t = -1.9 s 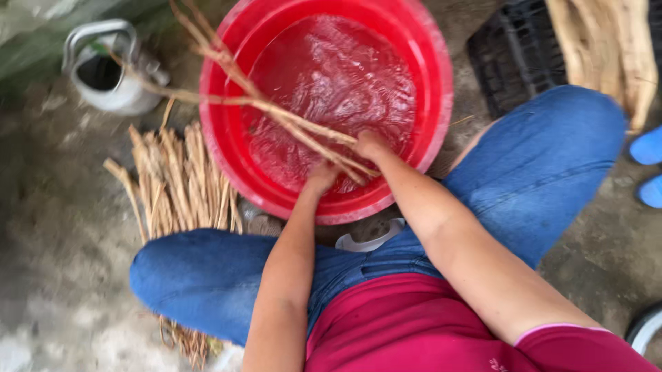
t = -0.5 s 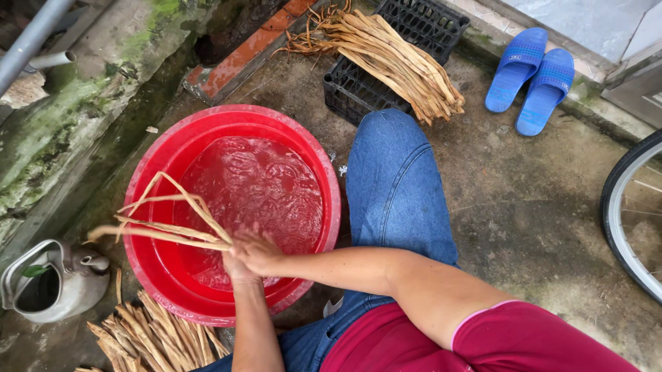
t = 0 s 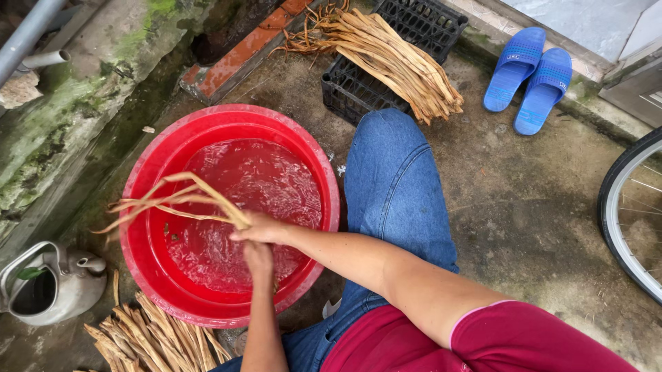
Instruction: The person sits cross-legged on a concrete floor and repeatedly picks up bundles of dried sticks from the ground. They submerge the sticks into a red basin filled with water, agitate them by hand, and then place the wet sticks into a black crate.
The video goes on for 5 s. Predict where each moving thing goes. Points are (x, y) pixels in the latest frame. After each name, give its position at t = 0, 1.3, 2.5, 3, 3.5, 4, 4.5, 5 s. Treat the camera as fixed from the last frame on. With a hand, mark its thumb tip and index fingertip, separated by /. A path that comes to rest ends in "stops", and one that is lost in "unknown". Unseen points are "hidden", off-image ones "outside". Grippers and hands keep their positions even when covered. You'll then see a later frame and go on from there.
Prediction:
small bunch of dried stalks: (199, 205) (238, 196) (207, 222) (212, 247) (209, 244) (206, 240) (214, 226) (216, 238)
left hand: (252, 229)/(257, 229) (249, 234)/(250, 239) (201, 269)/(217, 271) (180, 298)/(192, 297) unknown
right hand: (235, 229)/(235, 222) (241, 212)/(243, 226) (200, 254)/(211, 267) (251, 189)/(244, 194) (274, 168)/(268, 175) (209, 247)/(211, 257) (207, 256)/(207, 261) (219, 226)/(219, 234)

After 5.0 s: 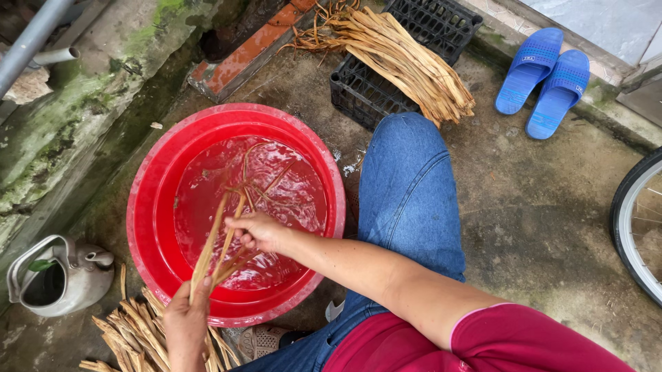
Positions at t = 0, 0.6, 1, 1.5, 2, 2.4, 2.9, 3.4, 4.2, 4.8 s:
small bunch of dried stalks: (222, 236) (214, 250) (195, 263) (228, 226) (213, 263) (179, 279) (228, 258) (209, 270) (265, 222) (206, 244)
left hand: (206, 281)/(214, 283) (151, 325)/(157, 322) (150, 313)/(163, 310) (224, 282)/(231, 282) (139, 349)/(149, 345) (152, 328)/(161, 323) (190, 310)/(200, 305) (206, 295)/(205, 296) (235, 261)/(233, 259) (210, 242)/(216, 235)
right hand: (226, 224)/(225, 232) (288, 164)/(285, 167) (232, 211)/(232, 219) (217, 241)/(218, 250) (284, 162)/(281, 166) (236, 213)/(234, 230) (271, 188)/(269, 197) (230, 285)/(193, 239) (268, 219)/(271, 222) (236, 259)/(216, 230)

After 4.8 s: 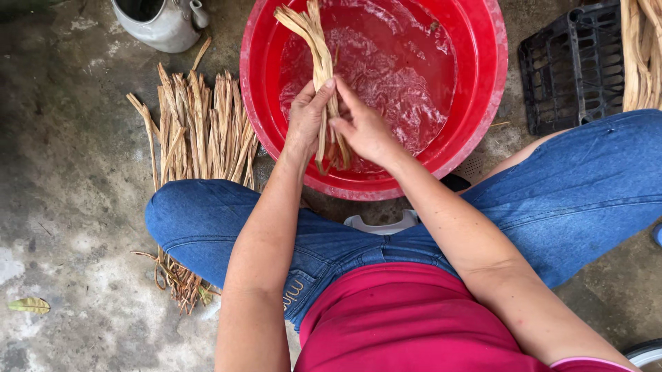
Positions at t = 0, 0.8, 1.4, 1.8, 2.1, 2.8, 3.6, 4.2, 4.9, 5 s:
small bunch of dried stalks: (324, 83) (348, 88) (350, 85) (357, 96) (341, 86) (344, 87) (319, 84) (345, 83) (329, 86) (331, 86)
left hand: (330, 84)/(337, 82) (354, 103)/(356, 105) (352, 110)/(352, 105) (354, 113)/(356, 116) (337, 105)/(339, 106) (337, 106)/(342, 112) (317, 96)/(327, 97) (346, 104)/(345, 101) (337, 104)/(341, 113) (338, 106)/(341, 113)
right hand: (337, 119)/(341, 78) (380, 69)/(374, 85) (359, 81)/(358, 86) (418, 56)/(409, 60) (390, 62)/(381, 74) (358, 79)/(352, 75) (353, 86)/(349, 115) (357, 80)/(354, 78) (378, 67)/(365, 80) (369, 73)/(358, 85)

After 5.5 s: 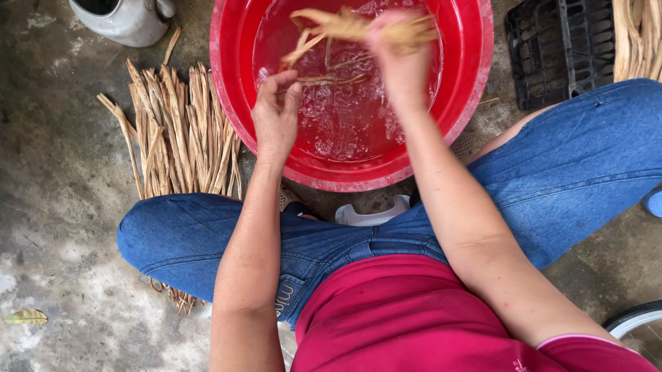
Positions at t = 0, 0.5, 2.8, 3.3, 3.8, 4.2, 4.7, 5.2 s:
small bunch of dried stalks: (357, 33) (327, 84) hidden hidden hidden hidden hidden hidden
small bunch of dried stalks: hidden hidden hidden (146, 202) (158, 173) (131, 175) (56, 135) (279, 17)
left hand: (302, 87)/(297, 76) (324, 115)/(322, 130) (98, 178)/(93, 166) (154, 205)/(129, 213) (170, 185)/(146, 186) (145, 185)/(135, 188) (75, 149)/(47, 140) (247, 73)/(225, 26)
right hand: (369, 36)/(373, 37) (337, 124)/(347, 125) unknown

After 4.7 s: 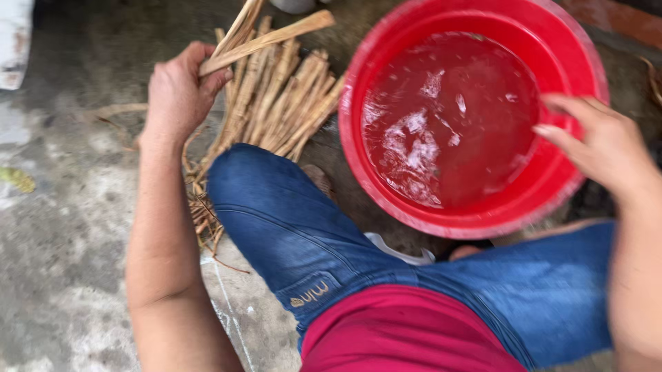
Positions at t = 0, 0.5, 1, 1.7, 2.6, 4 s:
small bunch of dried stalks: (225, 54) (462, 68) (413, 106) (462, 111) (435, 110) (433, 136)
left hand: (230, 72)/(217, 54) (437, 99)/(460, 61) (402, 134)/(403, 114) (419, 151)/(412, 139) (429, 138)/(427, 151) (399, 151)/(398, 166)
right hand: (542, 134)/(553, 104) (458, 112)/(454, 101) (420, 168)/(423, 169) (444, 135)/(431, 141) (438, 124)/(419, 123) (465, 123)/(455, 127)

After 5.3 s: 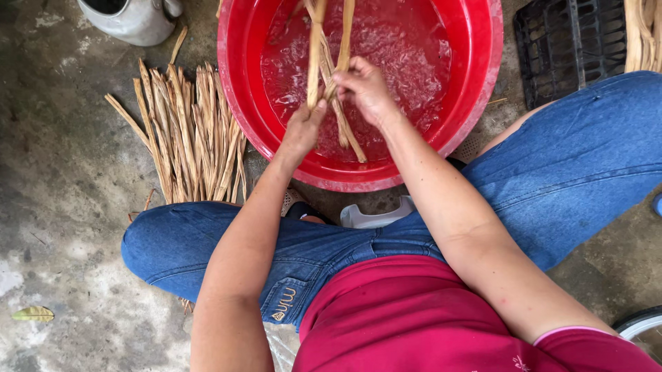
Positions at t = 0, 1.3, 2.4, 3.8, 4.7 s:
small bunch of dried stalks: (326, 57) (323, 70) (280, 56) (266, 78) (171, 63)
left hand: (321, 106)/(320, 99) (314, 115)/(318, 123) (299, 98)/(304, 92) (222, 119)/(231, 113) (138, 50)/(112, 33)
right hand: (337, 72)/(339, 73) (310, 82)/(307, 95) (335, 106)/(332, 109) (428, 36)/(405, 42) (337, 105)/(330, 107)

